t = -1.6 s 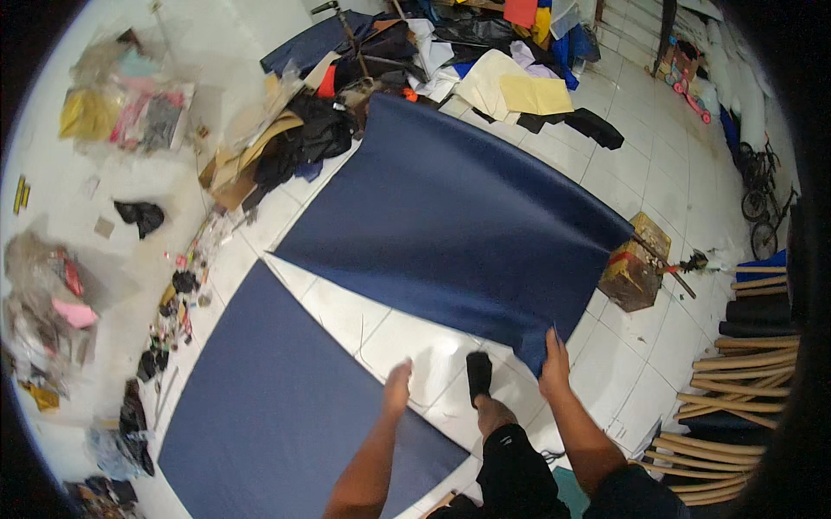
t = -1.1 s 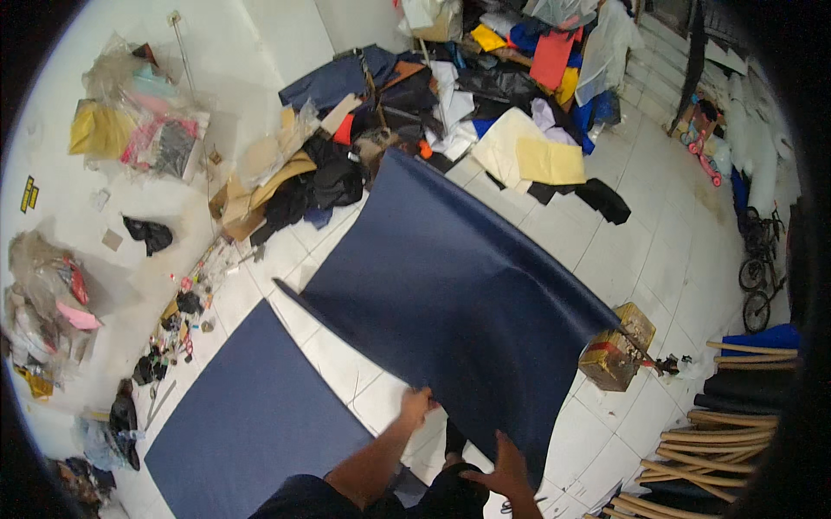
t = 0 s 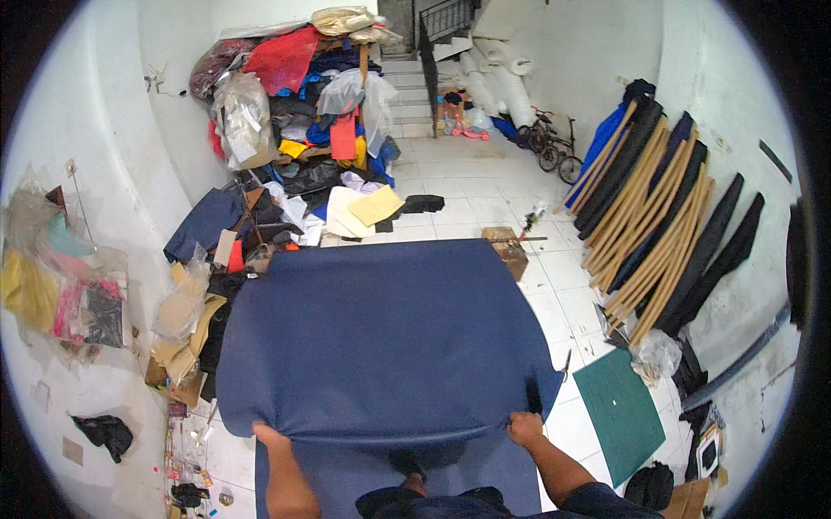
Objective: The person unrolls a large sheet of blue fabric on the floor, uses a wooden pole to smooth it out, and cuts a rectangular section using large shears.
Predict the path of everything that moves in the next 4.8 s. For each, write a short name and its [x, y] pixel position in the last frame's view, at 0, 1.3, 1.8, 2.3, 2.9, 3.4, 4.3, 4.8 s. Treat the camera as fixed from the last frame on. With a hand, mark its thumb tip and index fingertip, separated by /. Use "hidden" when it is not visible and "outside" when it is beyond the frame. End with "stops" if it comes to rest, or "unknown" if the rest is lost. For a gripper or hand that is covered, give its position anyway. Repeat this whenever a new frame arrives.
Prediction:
large blue fabric sheet: [383, 340] outside outside hidden hidden hidden hidden hidden
right hand: [508, 427]/[514, 422] outside unknown

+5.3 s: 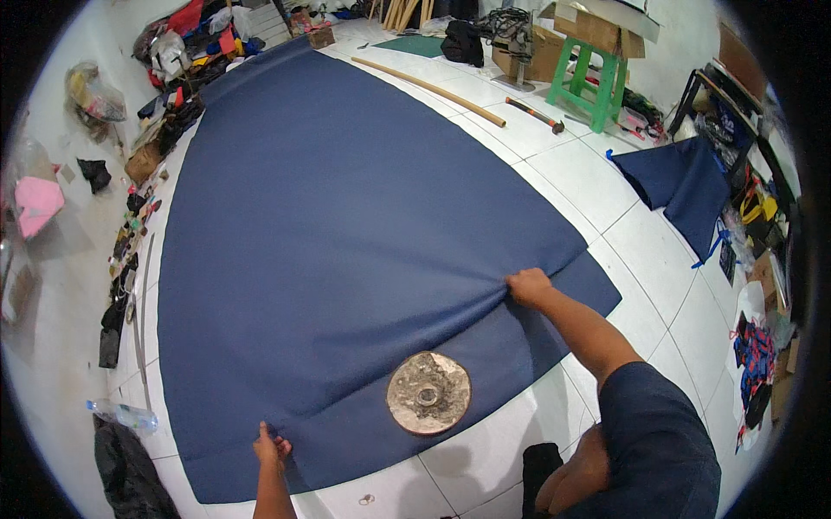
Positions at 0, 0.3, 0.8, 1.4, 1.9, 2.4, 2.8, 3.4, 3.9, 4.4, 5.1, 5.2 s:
large blue fabric sheet: [331, 221] [310, 243] [290, 235] [331, 247] [355, 242] [395, 246] [407, 252] [409, 250] [409, 253] [419, 286] [372, 335] [363, 343]
concrete-filled red can: [428, 393] [428, 393] [428, 393] [455, 440] [487, 484] stops
left hand: [265, 423]/[272, 434] [259, 436]/[260, 439] [286, 434]/[284, 436] [283, 431]/[283, 437] [272, 430]/[268, 437] [280, 453]/[271, 465] [280, 474]/[274, 477] [280, 474]/[279, 477] [285, 479]/[281, 479] [279, 484]/[278, 486] [293, 477]/[291, 483] [294, 476]/[295, 483]
right hand: [515, 290]/[515, 287] [531, 317]/[531, 309] [455, 365]/[452, 341] [459, 456]/[462, 436] [492, 490]/[484, 465] [547, 323]/[554, 305] [553, 337]/[561, 310] [555, 336]/[564, 310] [567, 323]/[572, 307] [600, 286]/[607, 285] [501, 411]/[486, 398] [502, 410]/[487, 397]

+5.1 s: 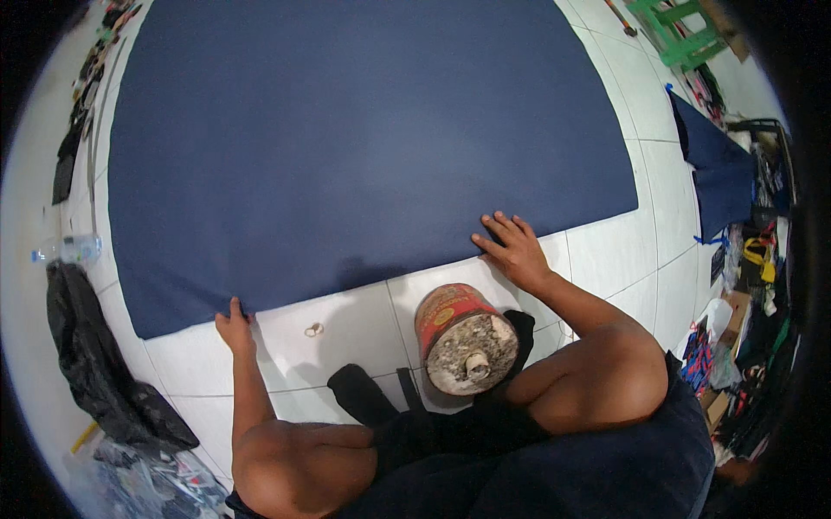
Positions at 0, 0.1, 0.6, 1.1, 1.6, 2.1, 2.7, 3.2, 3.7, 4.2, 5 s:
large blue fabric sheet: [364, 123] [351, 130] [265, 129] [277, 115] [370, 99] [430, 55] [388, 30] [279, 24] stops
concrete-filled red can: [465, 341] [465, 341] [465, 341] [465, 341] [465, 341] [465, 341] [465, 341] [457, 342] [447, 242] [428, 214] [423, 194]
left hand: [234, 296]/[232, 305] [236, 296]/[236, 304] [171, 321]/[179, 326] [265, 295]/[245, 279] [293, 299]/[289, 280] [277, 302]/[266, 285] [283, 311]/[270, 286] [291, 304]/[282, 269] [289, 303]/[282, 266] [325, 293]/[297, 255] [57, 273]/[90, 288]
right hand: [487, 258]/[477, 237] [488, 258]/[478, 236] [496, 256]/[484, 228] [504, 255]/[492, 229] [489, 257]/[485, 234] [611, 190]/[621, 191] [610, 190]/[620, 188] [477, 379]/[464, 358] [456, 262]/[479, 243] [457, 270]/[461, 228] [720, 367]/[711, 381]

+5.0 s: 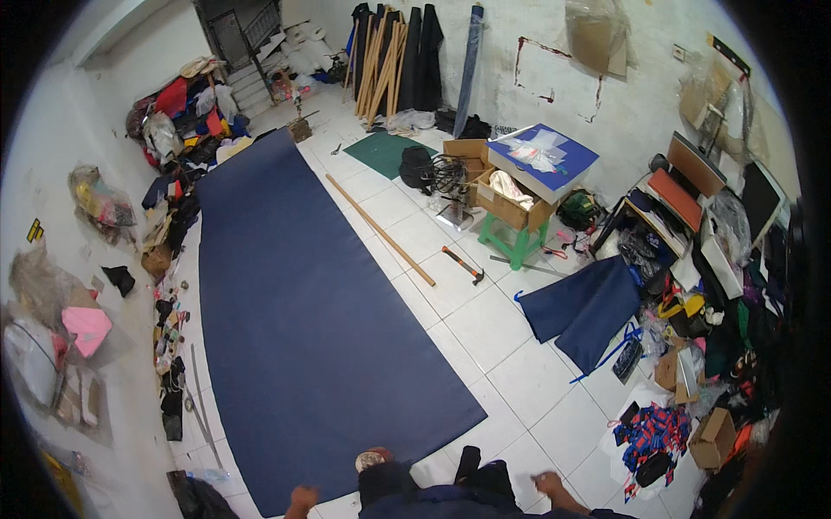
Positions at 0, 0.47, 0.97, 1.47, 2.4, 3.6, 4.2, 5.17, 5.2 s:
large blue fabric sheet: [299, 318] [299, 318] [299, 318] [299, 318] [299, 318] [299, 318] [299, 318] [271, 180] [271, 180]
left hand: [318, 488]/[312, 490] [373, 434]/[369, 434] [349, 257]/[345, 264] [361, 286]/[359, 293] [339, 186]/[337, 193] [336, 114]/[336, 119] [319, 181]/[313, 185] [322, 193]/[316, 195] [322, 192]/[315, 195]
right hand: [529, 478]/[537, 483] [503, 349]/[510, 353] [511, 333]/[516, 340] [447, 167]/[451, 170] [432, 146]/[436, 148] [326, 107]/[330, 110] [300, 165]/[302, 167] [283, 175]/[283, 176] [283, 173]/[283, 175]

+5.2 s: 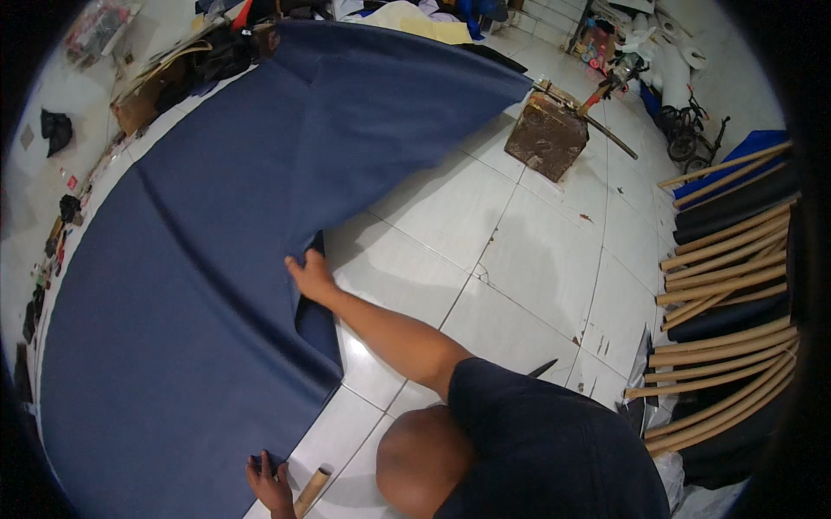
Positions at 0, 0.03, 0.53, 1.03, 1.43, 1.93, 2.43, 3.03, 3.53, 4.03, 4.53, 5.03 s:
large blue fabric sheet: [221, 247] [218, 249] [246, 320] [235, 312] [192, 322] stops
long tan pole: [312, 490] [312, 490] [312, 490] [312, 490] [312, 490] [312, 490] outside [180, 507] [142, 424] [147, 295] [215, 229] [155, 456]
left hand: [282, 470]/[261, 455] [282, 468]/[262, 454] [283, 468]/[261, 455] [283, 467]/[263, 455] [282, 466]/[264, 453] [285, 468]/[264, 456] outside [207, 494]/[207, 500] [229, 482]/[211, 495] [229, 483]/[210, 496] [223, 491]/[209, 500] [238, 496]/[225, 508]
right hand: [289, 257]/[300, 254] [293, 253]/[304, 249] [399, 265]/[411, 274] [404, 267]/[415, 279] [372, 300]/[376, 288] [331, 405]/[314, 397] [330, 408]/[313, 388] [287, 444]/[265, 431] [220, 376]/[203, 363] [268, 302]/[264, 282] [352, 283]/[353, 265] [291, 408]/[270, 393]

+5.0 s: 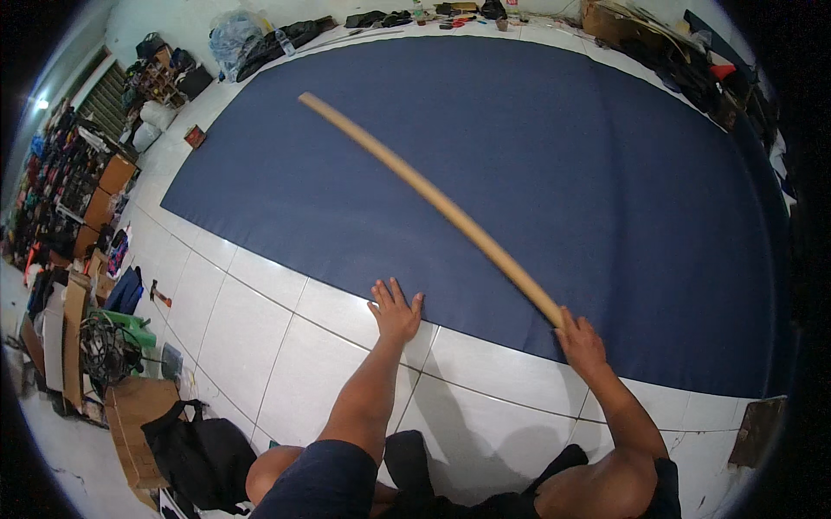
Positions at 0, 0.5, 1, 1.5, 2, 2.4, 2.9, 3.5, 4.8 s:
long tan pole: [435, 197] [343, 339] [361, 352] stops
large black shears: hidden hidden [601, 511] [644, 470] [644, 468] [606, 448] [602, 410] [597, 405] [624, 340]
left hand: [416, 294]/[389, 280] [347, 327]/[331, 339] [550, 359]/[565, 332] [575, 373]/[587, 359] [576, 370]/[585, 359] [578, 370]/[586, 360] [583, 370]/[590, 357] [583, 369]/[585, 366] [560, 386]/[577, 368]
right hand: [560, 334]/[566, 309] [492, 409]/[492, 383] [580, 512]/outside [623, 469]/[634, 481] [609, 480]/[616, 485] [577, 465]/[578, 467] [570, 427]/[559, 439] [562, 421]/[554, 432] [593, 349]/[582, 371]

